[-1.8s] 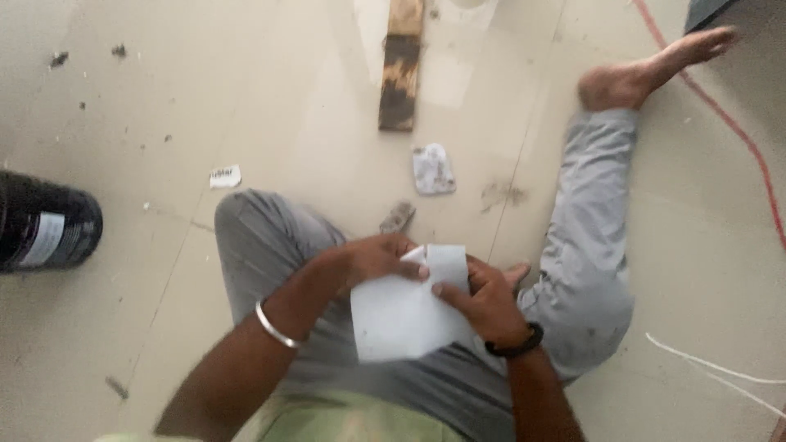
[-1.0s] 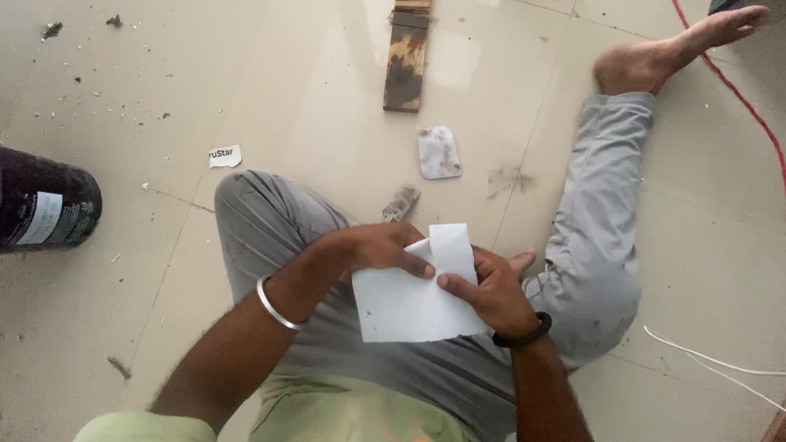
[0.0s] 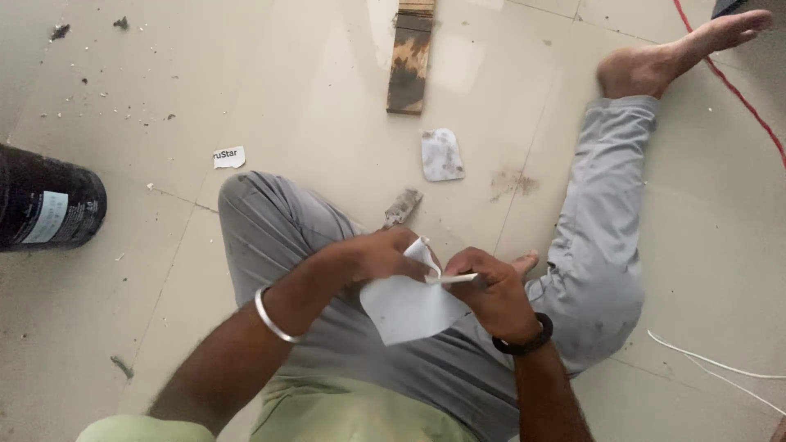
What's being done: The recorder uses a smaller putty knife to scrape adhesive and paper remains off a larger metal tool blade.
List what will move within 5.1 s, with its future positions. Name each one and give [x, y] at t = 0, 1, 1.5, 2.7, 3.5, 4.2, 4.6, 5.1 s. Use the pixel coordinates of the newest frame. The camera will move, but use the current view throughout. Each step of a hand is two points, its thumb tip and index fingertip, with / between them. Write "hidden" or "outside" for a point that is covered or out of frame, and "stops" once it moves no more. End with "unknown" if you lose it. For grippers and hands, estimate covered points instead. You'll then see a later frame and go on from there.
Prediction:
white TruStar sandpaper sheet: [405, 307] [411, 300] [413, 299] [406, 303] [408, 312] [399, 310] [395, 305] [389, 266]
narrow white sandpaper strip: hidden [454, 253] [462, 258] [462, 266] [449, 269] [450, 253] [445, 247] [494, 222]
left hand: [428, 279]/[431, 273] [436, 279]/[429, 266] [439, 275]/[430, 258] [432, 286]/[427, 259] [437, 304]/[446, 278] [432, 292]/[423, 270] [427, 296]/[428, 283] [416, 247]/[413, 238]
right hand: [445, 283]/[447, 278] [450, 287]/[442, 262] [452, 280]/[450, 266] [450, 292]/[444, 273] [448, 298]/[437, 276] [443, 297]/[437, 288] [443, 297]/[433, 277] [463, 283]/[461, 278]

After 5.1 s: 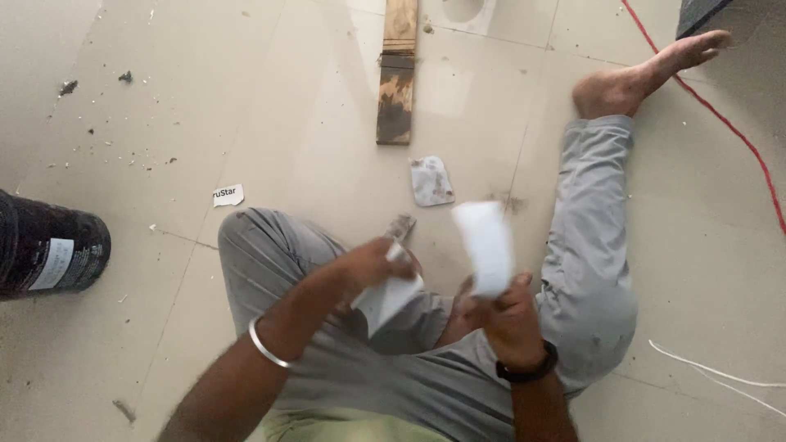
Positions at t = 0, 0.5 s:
white TruStar sandpaper sheet: [388, 295] [359, 209]
narrow white sandpaper strip: [486, 248] [508, 280]
left hand: [413, 275]/[410, 267] [373, 225]/[347, 193]
right hand: [460, 308]/[459, 303] [489, 299]/[486, 295]

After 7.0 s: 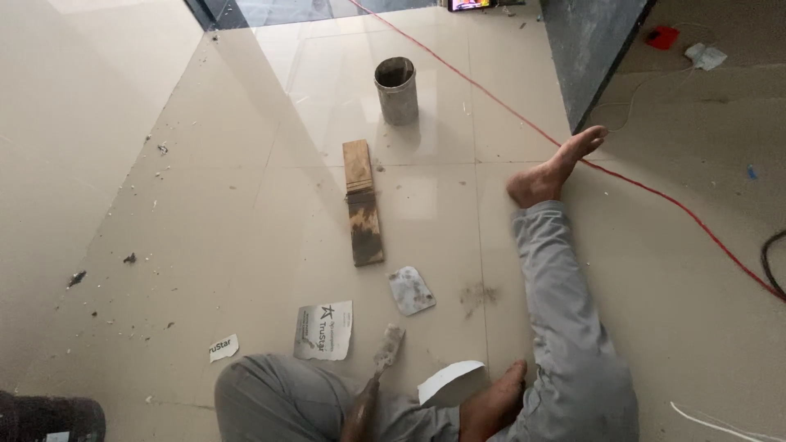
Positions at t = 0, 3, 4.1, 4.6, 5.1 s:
narrow white sandpaper strip: [451, 382] [451, 382] [451, 382] [451, 382] [410, 335]
metal chisel with wooden handle: [376, 378] [376, 378] [376, 378] [376, 378] [363, 370]
right hand: [545, 152]/[596, 130] [534, 152]/[596, 135] [475, 290]/[508, 262] [416, 394]/[432, 383] [441, 346]/[446, 349]

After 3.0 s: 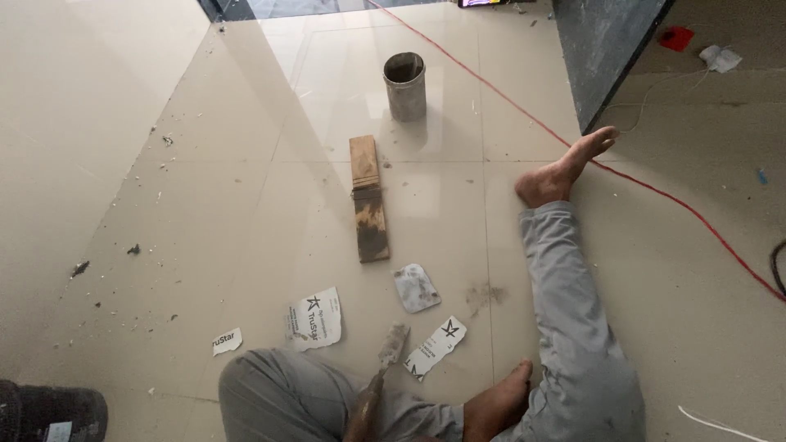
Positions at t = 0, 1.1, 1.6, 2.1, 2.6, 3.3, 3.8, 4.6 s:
narrow white sandpaper strip: [435, 347] [435, 347] [435, 347] [413, 335] [421, 357] [372, 337] [391, 388] [386, 421]
metal chisel with wooden handle: [381, 374] [381, 374] [381, 374] [364, 364] [345, 381] [356, 426] outside outside
right hand: [538, 145]/[602, 128] [477, 285]/[510, 257] [417, 386]/[433, 375] [442, 339]/[447, 342] [449, 350]/[451, 345] [449, 394]/[438, 386] outside/[424, 429] outside

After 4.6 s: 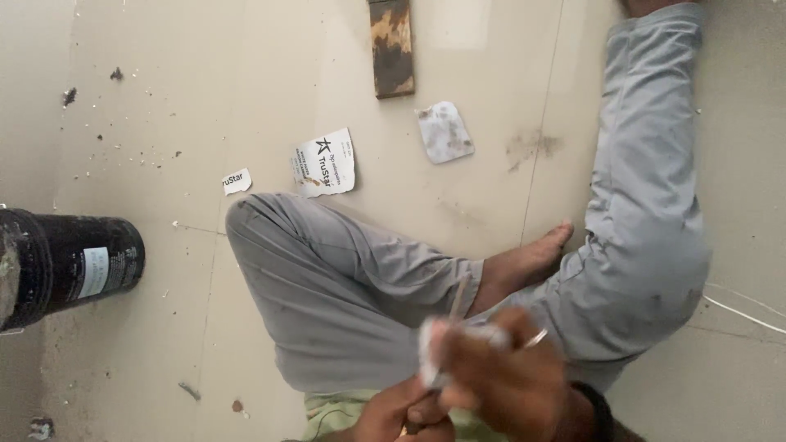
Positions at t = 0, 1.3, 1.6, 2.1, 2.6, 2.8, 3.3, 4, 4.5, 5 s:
narrow white sandpaper strip: [454, 344] [543, 324] [525, 324] [490, 328] [462, 309] [481, 293] [473, 271] [447, 279] [430, 264] [420, 246]
metal chisel with wooden handle: [442, 356] [440, 375] [453, 384] [437, 361] [435, 359] [437, 361] [425, 348] [427, 347] [417, 280] [411, 280]
left hand: [423, 372]/[443, 398] [420, 401]/[454, 429] [423, 417]/[461, 400] [427, 392]/[441, 347] [437, 403]/[438, 351] [437, 408]/[438, 352] [428, 390]/[423, 344] [430, 390]/[428, 332] [419, 292]/[419, 261] [409, 288]/[416, 268]
right hand: [460, 347]/[458, 335] [576, 344]/[561, 309] [546, 351]/[536, 319] [503, 334]/[509, 321] [471, 361]/[454, 330] [473, 335]/[455, 308] [477, 310]/[441, 279] [477, 306]/[450, 275] [442, 287]/[429, 263] [440, 273]/[425, 242]

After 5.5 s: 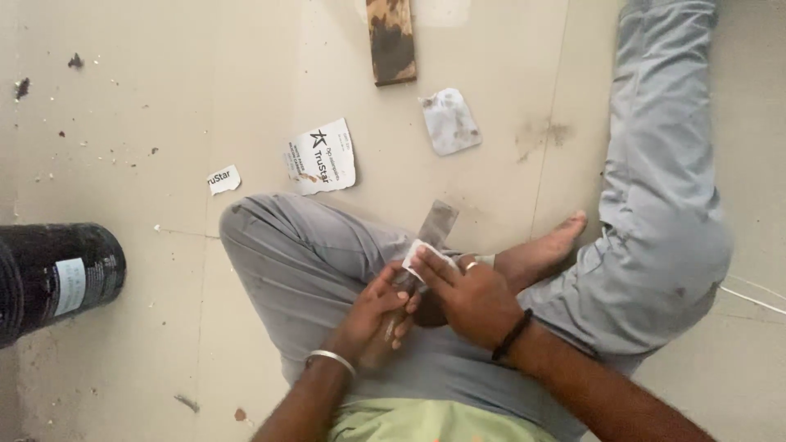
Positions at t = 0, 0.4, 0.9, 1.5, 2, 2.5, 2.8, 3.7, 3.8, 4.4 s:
narrow white sandpaper strip: [425, 260] [441, 230] [426, 245] [419, 245] [418, 254] [430, 232] [424, 242] [426, 230] [416, 248] [418, 253]
left hand: [405, 295]/[412, 264] [410, 299]/[411, 268] [416, 300]/[414, 291] stops
right hand: [452, 284]/[428, 241] [448, 276]/[431, 231] [435, 277]/[415, 235] [428, 276]/[410, 232] [427, 286]/[414, 242] [433, 273]/[427, 234] [434, 283]/[421, 239] [437, 270]/[417, 226] [443, 269]/[421, 234] [431, 286]/[413, 244]

